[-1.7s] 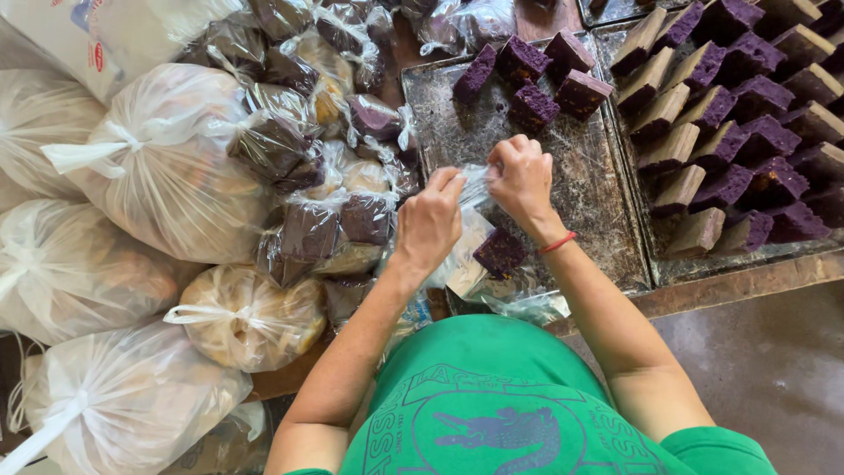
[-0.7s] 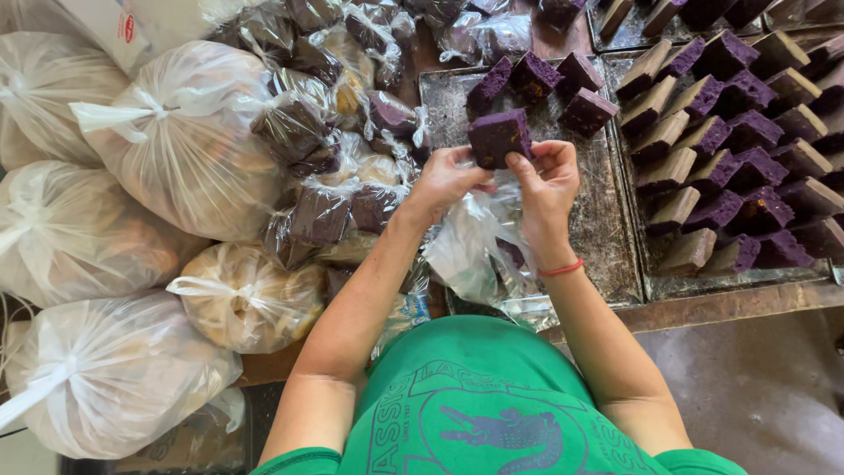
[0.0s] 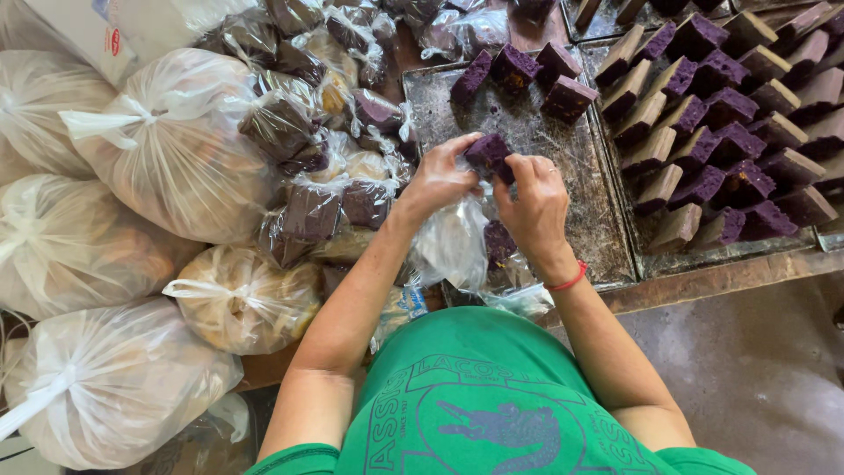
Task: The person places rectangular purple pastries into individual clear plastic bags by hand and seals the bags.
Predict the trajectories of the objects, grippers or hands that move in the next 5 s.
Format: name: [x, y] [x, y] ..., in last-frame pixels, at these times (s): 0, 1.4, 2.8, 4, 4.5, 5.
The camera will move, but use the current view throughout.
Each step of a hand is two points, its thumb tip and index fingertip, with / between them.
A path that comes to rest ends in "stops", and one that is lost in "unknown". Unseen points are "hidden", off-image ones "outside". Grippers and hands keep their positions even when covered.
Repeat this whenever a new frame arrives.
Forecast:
purple pastry slice: [489, 154] [461, 171] [459, 180] [480, 214] [492, 199] [503, 186]
clear plastic bag: [468, 191] [457, 189] [465, 169] [480, 204] [477, 186] [503, 182]
bunch of clear plastic bags: [448, 247] [419, 250] [401, 225] [429, 251] [449, 260] [446, 272]
left hand: [477, 178]/[485, 140] [446, 179]/[456, 128] [457, 142]/[455, 133] [483, 176]/[476, 168] [467, 159]/[469, 163] [458, 168]/[468, 161]
right hand: [499, 178]/[508, 159] [498, 177]/[465, 148] [508, 175]/[505, 175] [490, 163]/[486, 162] [484, 167]/[486, 159] [547, 144]/[543, 144]

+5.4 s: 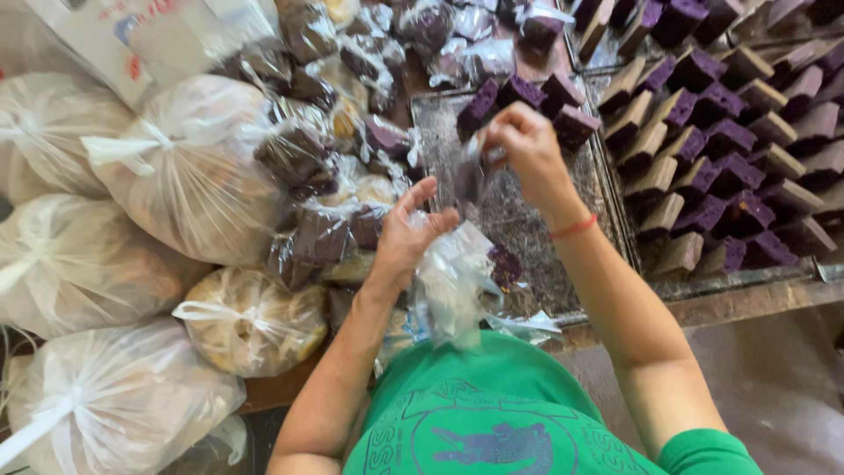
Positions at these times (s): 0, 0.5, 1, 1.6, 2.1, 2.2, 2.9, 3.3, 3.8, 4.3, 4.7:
purple pastry slice: [477, 106] [477, 106] [477, 106] [477, 106] [467, 111] [468, 112] [478, 171] [473, 205] [484, 245] [478, 214] [481, 243]
clear plastic bag: hidden [447, 224] [487, 224] [454, 228] [439, 209] [438, 202] [460, 205] [470, 220] [481, 222] [476, 208] [480, 237]
bunch of clear plastic bags: [451, 288] [449, 265] [435, 289] [453, 274] [427, 288] [430, 286] [448, 268] [442, 280] [420, 269] [424, 283] [427, 293]
left hand: [451, 213]/[438, 183] [442, 190]/[435, 182] [461, 195]/[467, 195] [423, 197]/[419, 181] [424, 215]/[432, 185] [425, 211]/[430, 179] [457, 193]/[458, 151] [461, 217]/[467, 168] [468, 209]/[465, 175] [458, 189]/[453, 184] [464, 202]/[467, 218]
right hand: [496, 120]/[494, 124] [445, 204]/[435, 207] [501, 177]/[499, 191] [469, 204]/[473, 205] [482, 104]/[463, 74] [482, 106]/[469, 80] [482, 190]/[500, 149] [486, 219]/[488, 178] [498, 211]/[498, 219] [503, 198]/[503, 198] [482, 207]/[475, 202]

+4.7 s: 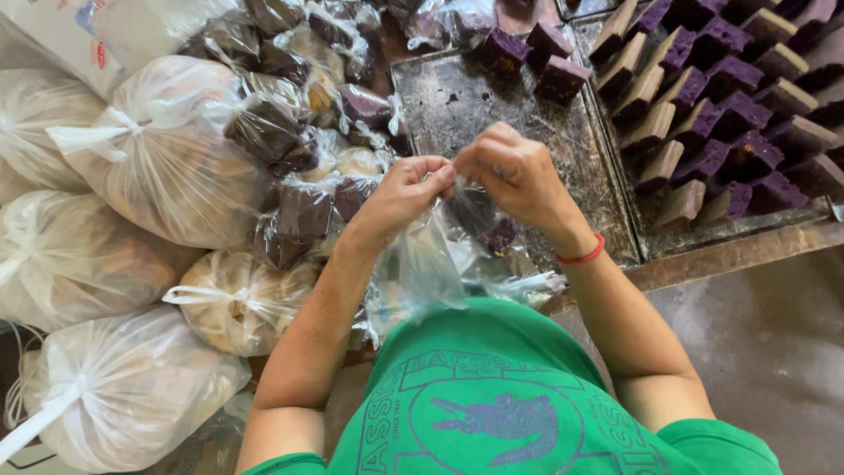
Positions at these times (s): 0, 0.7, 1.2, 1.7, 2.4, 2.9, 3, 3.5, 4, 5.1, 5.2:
purple pastry slice: [472, 208] [449, 194] [433, 183] hidden hidden hidden hidden hidden hidden hidden hidden
purple pastry slice: [502, 53] [502, 53] [502, 53] [502, 53] [502, 53] [502, 53] [502, 53] [502, 53] [490, 62] [493, 139] [482, 138]
clear plastic bag: [471, 202] [456, 179] [435, 179] hidden hidden hidden hidden hidden hidden hidden hidden
clear plastic bag: hidden hidden hidden hidden [454, 185] [455, 192] [454, 176] [448, 164] [450, 169] [469, 178] [473, 180]
bunch of clear plastic bags: [422, 264] [434, 238] [417, 241] [432, 240] [443, 246] [456, 245] [419, 235] [421, 257] [420, 255] [455, 241] [458, 237]
left hand: [453, 168]/[458, 184] [449, 158]/[447, 158] [408, 152]/[407, 154] [428, 166]/[422, 149] [438, 162]/[434, 162] [444, 167]/[438, 157] [436, 171]/[444, 164] [436, 187]/[437, 150] [433, 176]/[437, 147] [478, 163]/[481, 117] [477, 163]/[479, 112]
right hand: [470, 170]/[462, 165] [455, 170]/[451, 159] [469, 164]/[472, 160] [430, 111]/[414, 94] [465, 157]/[482, 142] [469, 168]/[475, 175] [475, 169]/[480, 175] [467, 123]/[471, 99] [500, 73]/[509, 50] [498, 158]/[512, 128] [494, 162]/[500, 135]

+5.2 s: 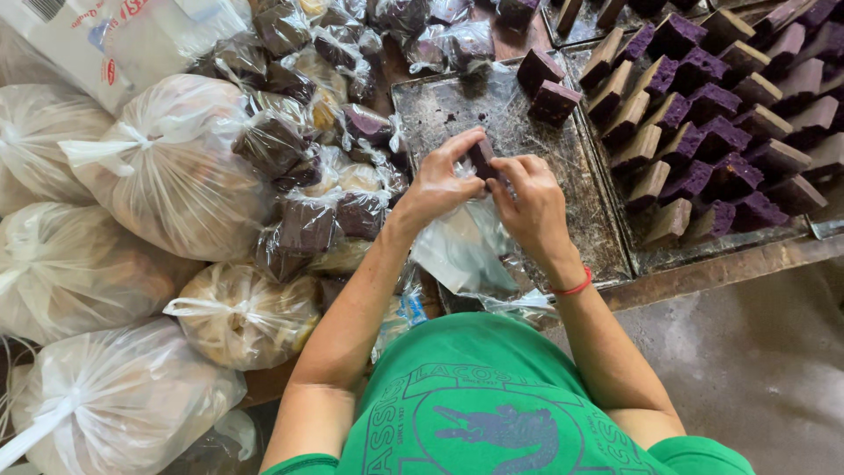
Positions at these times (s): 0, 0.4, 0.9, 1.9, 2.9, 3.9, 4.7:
purple pastry slice: [484, 158] [470, 177] [471, 190] hidden [471, 209] [450, 190] hidden
clear plastic bag: [475, 198] [468, 197] [465, 180] [478, 151] [471, 201] [454, 182] hidden
bunch of clear plastic bags: [459, 253] [441, 255] [424, 252] [421, 247] [405, 278] [425, 255] [450, 250]
left hand: [478, 181]/[481, 133] [464, 190]/[471, 144] [450, 191]/[447, 149] [455, 157]/[452, 150] [464, 172]/[461, 191] [436, 160]/[438, 161] [445, 164]/[436, 158]
right hand: [496, 181]/[501, 156] [473, 187]/[468, 167] [479, 188]/[494, 186] [515, 150]/[512, 155] [473, 165]/[471, 161] [481, 181]/[485, 179] [447, 179]/[434, 174]

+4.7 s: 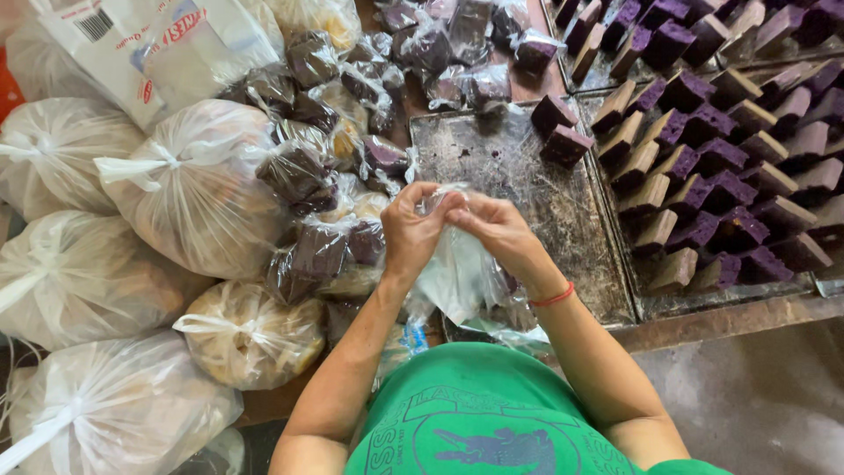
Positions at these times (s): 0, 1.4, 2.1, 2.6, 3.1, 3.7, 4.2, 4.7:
purple pastry slice: [566, 146] [566, 146] [566, 146] [553, 147] [485, 186] [472, 207] [459, 214] [466, 214]
clear plastic bag: [455, 231] [475, 237] [483, 243] [478, 226] [485, 238] [479, 239] [460, 239] [465, 227]
bunch of clear plastic bags: [456, 280] [453, 292] [451, 283] [446, 293] [452, 289] [447, 286] stops
left hand: [454, 197]/[445, 191] [445, 207]/[443, 205] [458, 220]/[464, 212] [452, 226]/[459, 204] [467, 214]/[474, 190] [468, 218]/[470, 179] [448, 222]/[449, 185] [443, 221]/[448, 188]
right hand: [456, 212]/[444, 206] [511, 215]/[516, 208] [499, 221]/[500, 223] [562, 157]/[575, 137] [503, 202]/[506, 188] [500, 228]/[491, 202] [474, 250]/[459, 232] [486, 236]/[483, 216]

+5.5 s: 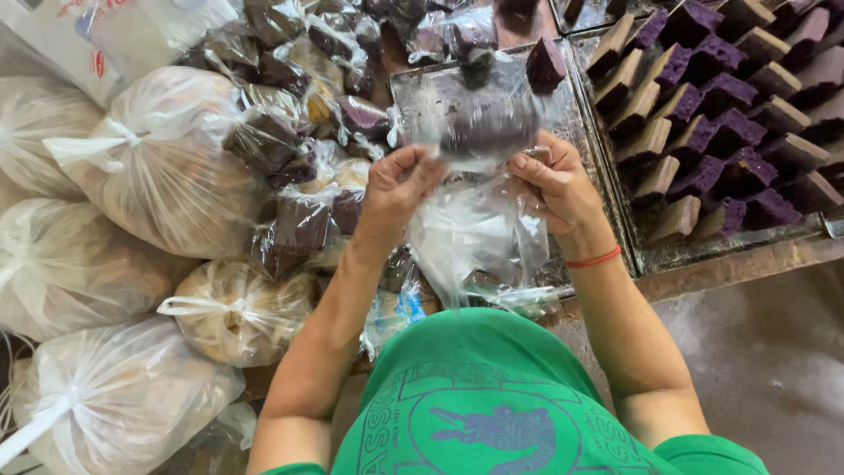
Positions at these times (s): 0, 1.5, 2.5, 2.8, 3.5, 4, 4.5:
clear plastic bag: [483, 132] [468, 178] [457, 49] hidden hidden hidden hidden
clear plastic bag: hidden hidden hidden hidden [486, 207] [461, 218] [481, 198]
bunch of clear plastic bags: [455, 244] [440, 250] [443, 262] [418, 265] [437, 268] [433, 277] [447, 262]
left hand: [436, 157]/[445, 156] [461, 163]/[463, 161] [452, 190]/[446, 182] [444, 172]/[416, 133] [456, 188]/[456, 191] [424, 174]/[439, 182] [459, 179]/[469, 152]
right hand: [514, 157]/[509, 152] [473, 175]/[468, 154] [470, 53]/[460, 61] [442, 95]/[428, 80] [485, 159]/[487, 159] [478, 185]/[485, 184] [481, 173]/[491, 158]

